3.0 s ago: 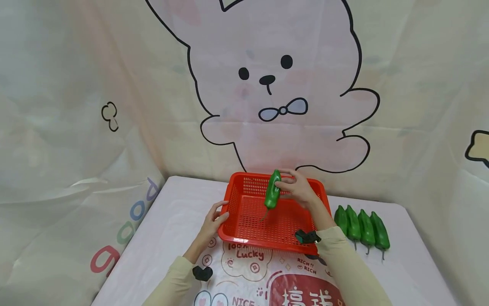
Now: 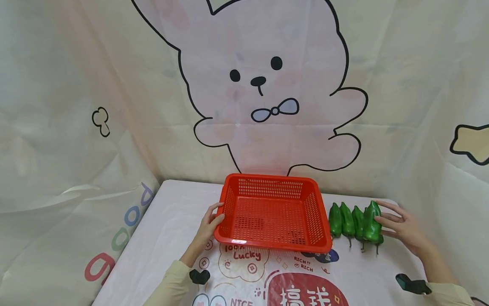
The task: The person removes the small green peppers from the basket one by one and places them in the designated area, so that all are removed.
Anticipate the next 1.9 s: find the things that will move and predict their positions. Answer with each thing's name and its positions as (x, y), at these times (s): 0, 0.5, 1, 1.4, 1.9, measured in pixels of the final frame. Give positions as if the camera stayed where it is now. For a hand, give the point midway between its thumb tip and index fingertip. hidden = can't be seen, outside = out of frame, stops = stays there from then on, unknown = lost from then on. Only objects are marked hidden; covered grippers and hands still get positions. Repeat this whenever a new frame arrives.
small green pepper: (371, 223) (393, 226) (393, 226) (389, 228) (388, 232)
right hand: (381, 212) (398, 216) (398, 216) (393, 220) (393, 224)

